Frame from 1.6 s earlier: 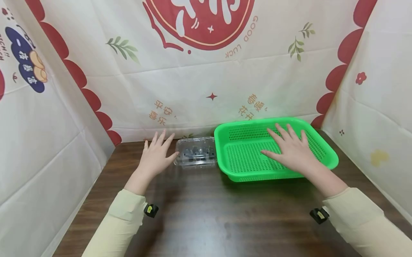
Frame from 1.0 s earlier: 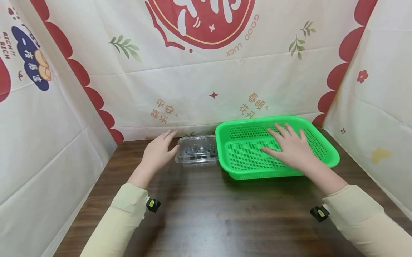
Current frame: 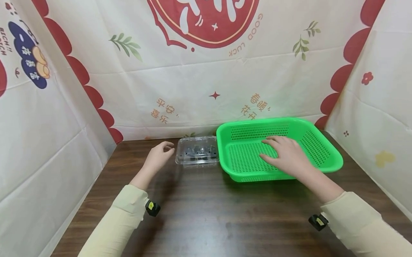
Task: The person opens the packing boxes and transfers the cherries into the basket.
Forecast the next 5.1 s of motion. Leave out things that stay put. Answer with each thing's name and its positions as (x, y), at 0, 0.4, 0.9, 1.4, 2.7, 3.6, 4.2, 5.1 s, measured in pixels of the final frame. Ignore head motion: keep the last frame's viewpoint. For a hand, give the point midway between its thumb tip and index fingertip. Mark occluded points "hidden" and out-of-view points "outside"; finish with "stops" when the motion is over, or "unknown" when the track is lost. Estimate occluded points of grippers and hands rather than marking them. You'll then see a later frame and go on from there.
clear plastic clamshell box of cherries: (198, 151) (198, 151) (198, 151) (198, 151) (193, 155) (190, 160) stops
left hand: (180, 146) (181, 153) (182, 157) (183, 158) (176, 157) (174, 157) stops
right hand: (267, 148) (263, 150) (254, 154) (247, 157) (229, 162) (217, 164) (216, 165) (214, 167)

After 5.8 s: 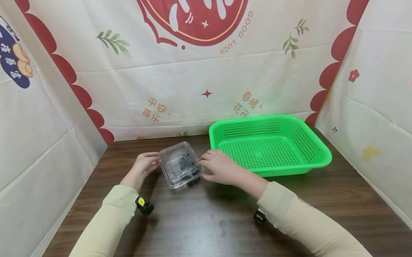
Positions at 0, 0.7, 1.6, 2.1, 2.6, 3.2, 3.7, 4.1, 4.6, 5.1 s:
clear plastic clamshell box of cherries: (180, 166) (180, 166) (180, 166) (182, 165) (185, 163) (187, 162) (187, 160) stops
left hand: (166, 155) (167, 154) (162, 151) (172, 153) (180, 161) (179, 172) (185, 182) (191, 183) stops
right hand: (206, 170) (207, 174) (206, 175) (204, 176) (203, 176) (199, 177) (196, 178) (193, 177) (191, 177) (190, 176)

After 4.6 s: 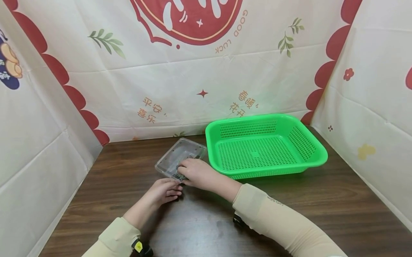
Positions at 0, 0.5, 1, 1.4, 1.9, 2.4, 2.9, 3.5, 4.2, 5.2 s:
left hand: (186, 183) (185, 182) (183, 181) (184, 180) (183, 180) (183, 178) (185, 178) (183, 177) (172, 174) (165, 171)
right hand: (188, 178) (186, 177) (184, 175) (184, 181) (184, 179) (186, 181) (186, 175) (188, 174) (193, 169) (205, 162)

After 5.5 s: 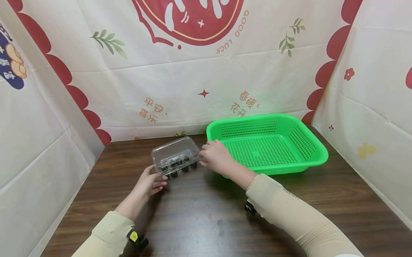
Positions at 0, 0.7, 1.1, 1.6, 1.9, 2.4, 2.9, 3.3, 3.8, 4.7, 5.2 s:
left hand: (164, 169) (159, 167) (159, 165) (161, 165) (160, 165) (160, 166) (163, 170) (169, 173) (179, 174) (188, 173) (196, 174)
right hand: (208, 161) (205, 162) (203, 164) (205, 166) (206, 165) (205, 166) stops

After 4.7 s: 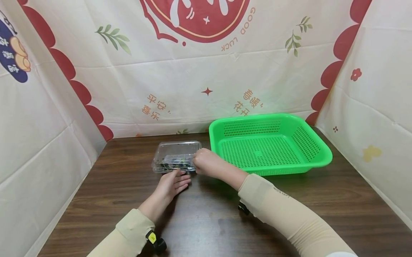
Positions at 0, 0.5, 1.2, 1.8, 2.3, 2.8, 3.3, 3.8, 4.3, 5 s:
left hand: (190, 171) (198, 173) (205, 170) (206, 169) (204, 166) (204, 166) (203, 167) (204, 166) stops
right hand: (206, 168) (206, 167) (206, 168) (206, 168) (206, 167) (206, 165) (205, 165) (207, 164) (208, 159) (204, 144)

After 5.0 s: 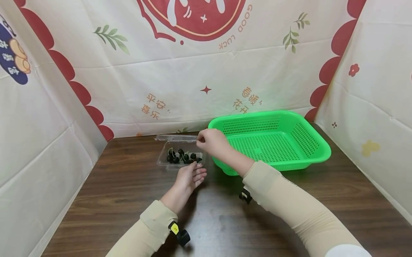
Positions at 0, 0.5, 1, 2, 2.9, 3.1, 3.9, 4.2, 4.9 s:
clear plastic clamshell box of cherries: (181, 151) (183, 148) (184, 143) (187, 137) (185, 139) (185, 140) (186, 144) (186, 145) (187, 149)
left hand: (206, 163) (208, 160) (210, 156) (211, 152) (210, 159) (209, 163) (206, 179) (199, 174) (166, 145)
right hand: (204, 143) (204, 131) (206, 126) (209, 121) (210, 127) (210, 129) (210, 137) (212, 140) (213, 143)

